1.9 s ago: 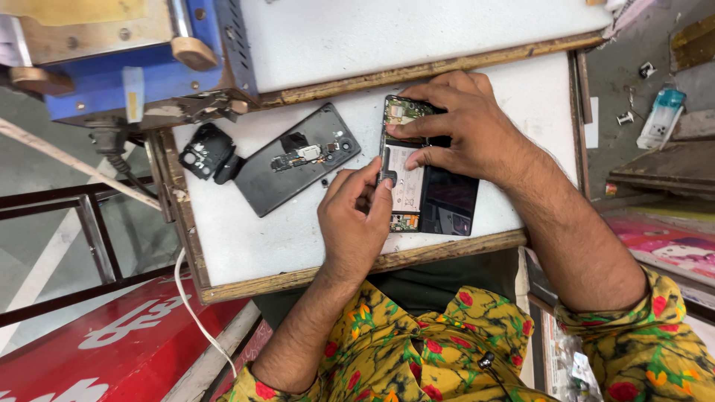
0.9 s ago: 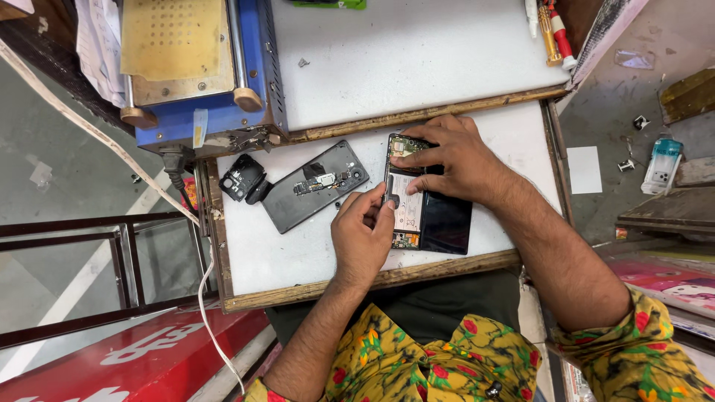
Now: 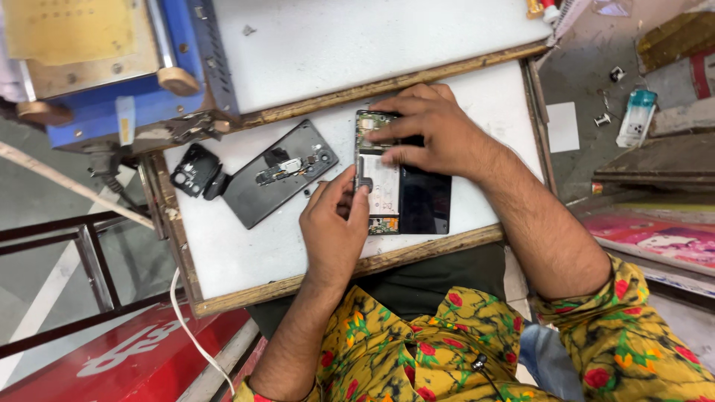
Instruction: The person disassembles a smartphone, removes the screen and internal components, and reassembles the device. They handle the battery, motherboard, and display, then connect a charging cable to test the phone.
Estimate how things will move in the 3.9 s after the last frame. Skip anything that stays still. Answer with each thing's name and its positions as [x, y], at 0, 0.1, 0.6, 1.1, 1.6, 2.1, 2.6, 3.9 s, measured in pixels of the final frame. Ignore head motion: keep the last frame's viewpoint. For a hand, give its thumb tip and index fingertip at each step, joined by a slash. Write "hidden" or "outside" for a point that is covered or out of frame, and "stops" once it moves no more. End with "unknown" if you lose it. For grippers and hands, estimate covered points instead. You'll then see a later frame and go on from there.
open phone chassis with battery: [380, 174] [383, 176] [393, 169] stops
dark gray phone back cover: [280, 174] [280, 174] [280, 174] [280, 174] [280, 174] [280, 174] [280, 174] [306, 194]
small black speaker and circuit board assembly: [287, 169] [287, 169] [287, 169] [287, 169] [287, 169] [287, 169] [287, 169] [307, 184]
left hand: [364, 192]/[354, 168] [365, 193]/[356, 171] [350, 204]/[348, 190] [351, 204]/[349, 192] [351, 206]/[351, 194] [403, 171]/[402, 156] [406, 162]/[405, 145] [277, 230]/[274, 200]
right hand: [385, 166]/[372, 141] [398, 135]/[385, 113] [470, 64]/[434, 80] [449, 75]/[432, 86] [439, 86]/[426, 96] [445, 82]/[429, 97] [437, 81]/[420, 93] [426, 142]/[405, 141]

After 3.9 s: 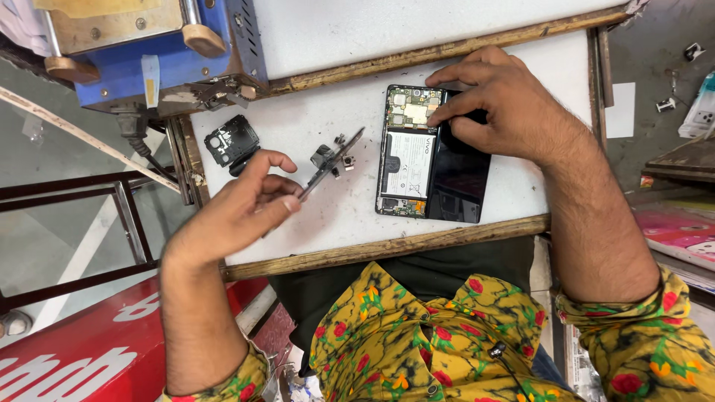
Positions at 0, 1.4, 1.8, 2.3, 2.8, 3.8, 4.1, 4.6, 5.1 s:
dark gray phone back cover: [326, 169] [265, 156] stops
left hand: [293, 204]/[292, 173] [372, 223]/[358, 192] [386, 225]/[370, 194] stops
right hand: [460, 124]/[437, 121] [462, 94]/[426, 72] [423, 127]/[394, 91] [399, 156]/[376, 108] [423, 95]/[401, 74] [394, 130]/[410, 129] [390, 100]/[410, 114] [423, 77]/[422, 98] [441, 131]/[443, 124]

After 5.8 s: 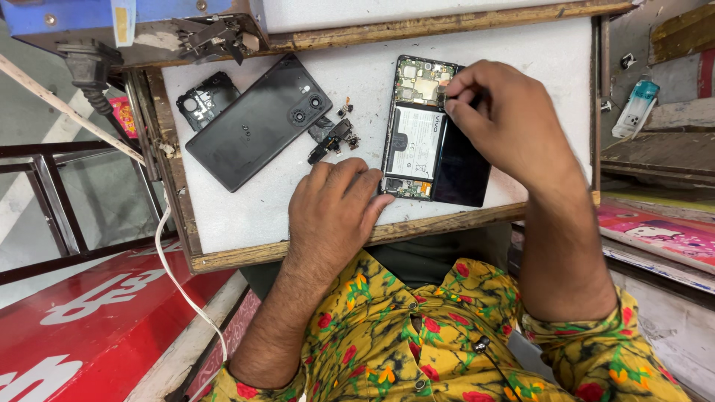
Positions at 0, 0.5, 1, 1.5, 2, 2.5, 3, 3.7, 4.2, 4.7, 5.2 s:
open phone chassis with battery: [418, 130] [419, 127] [417, 127] [418, 123] [418, 123] [418, 123] [421, 127] [426, 126] [429, 125] [433, 123] [466, 106]
phone display panel: [463, 159] [463, 159] [463, 159] [463, 159] [463, 159] [463, 159] [472, 137] [469, 146] [468, 144] [467, 147] [464, 204]
left hand: [390, 202]/[375, 174] [388, 202]/[375, 174] [389, 201]/[373, 177] [323, 205]/[321, 193] [317, 296]/[340, 262] [325, 260]/[342, 241] [420, 205]/[416, 184] [417, 205]/[424, 183] [420, 205]/[416, 183] [413, 207]/[409, 185] [446, 256]/[457, 213]
right hand: [452, 105]/[456, 93] [444, 193]/[433, 184] [435, 190]/[429, 182] [514, 137]/[510, 130] [558, 94]/[557, 85] [540, 96]/[539, 86] [500, 92]/[492, 70] [496, 96]/[490, 78] [491, 95]/[487, 75] [482, 105]/[481, 80] [486, 110]/[484, 90]

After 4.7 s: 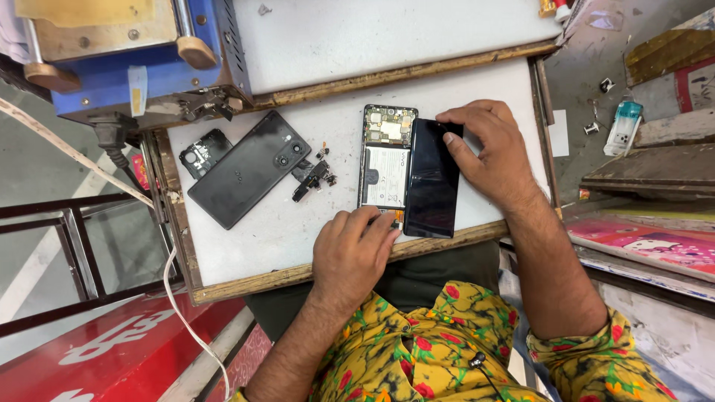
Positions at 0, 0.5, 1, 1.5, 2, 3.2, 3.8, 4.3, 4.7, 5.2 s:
open phone chassis with battery: [387, 165] [404, 152] [404, 152] [404, 152] [404, 152] [396, 164] [400, 137] [420, 143] stops
phone display panel: [433, 179] [436, 229] [401, 194] [401, 176] [354, 120] [342, 42] stops
left hand: [395, 235]/[389, 216] [431, 279]/[434, 238] [375, 238]/[389, 211] [347, 205]/[379, 198] [321, 178]/[337, 145] [397, 248]/[398, 223] [385, 239]/[388, 226] [376, 159]/[359, 123] [387, 148]/[387, 126] [377, 131]/[383, 134]
right hand: [448, 140]/[443, 120] [451, 144]/[447, 128] [488, 126]/[469, 119] [465, 154]/[454, 143] [444, 159]/[439, 148] [397, 203]/[408, 145] [427, 174]/[421, 131] [444, 155]/[420, 133] [437, 154]/[418, 124] [430, 160]/[413, 129]

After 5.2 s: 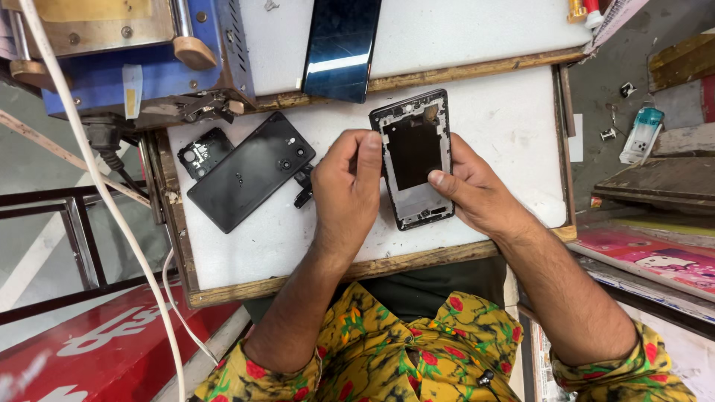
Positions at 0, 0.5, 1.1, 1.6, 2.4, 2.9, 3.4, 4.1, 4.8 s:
open phone chassis with battery: [416, 160] [461, 123] [455, 126] [458, 128] [462, 126] [461, 129] [396, 131] [383, 131] [408, 146]
left hand: [378, 138]/[384, 141] [415, 182]/[405, 146] [413, 159]/[404, 142] [414, 176]/[408, 148] [403, 187]/[402, 189] [415, 202]/[404, 172] [387, 158]/[384, 138] [377, 153]/[376, 135] [396, 167]/[397, 142]
right hand: [432, 172]/[415, 136] [468, 144]/[460, 94] [464, 146]/[454, 103] [465, 147]/[456, 102] [471, 142]/[458, 101] [472, 149]/[459, 111] [462, 154]/[436, 135] [439, 183]/[430, 155] [437, 190]/[438, 177]

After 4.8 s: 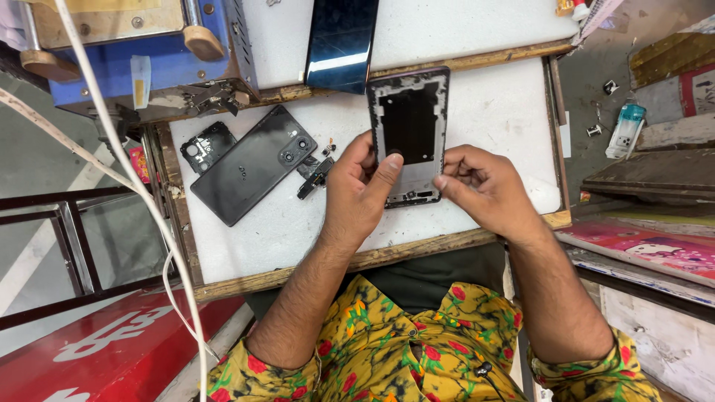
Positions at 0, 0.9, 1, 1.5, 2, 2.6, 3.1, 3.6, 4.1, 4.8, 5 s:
open phone chassis with battery: [408, 137] [423, 177] [423, 178] [428, 177] [422, 175] [431, 171] [429, 177] [427, 181] [424, 184] stops
left hand: [397, 158]/[397, 135] [431, 226]/[428, 197] [407, 233]/[413, 202] [382, 219]/[381, 195] [414, 225]/[400, 213] [398, 201]/[398, 184] [403, 184]/[408, 165] [403, 186]/[401, 175] [397, 188]/[398, 177] [403, 192]/[397, 168] [396, 181]/[396, 173]
right hand: [437, 181]/[437, 168] [468, 203]/[462, 171] [453, 227]/[448, 187] [442, 224]/[438, 192] [468, 203]/[463, 182] [418, 229]/[414, 200] [422, 223]/[417, 208] [421, 224]/[415, 209] [419, 222]/[412, 207] [416, 227]/[410, 199] [416, 228]/[409, 200]

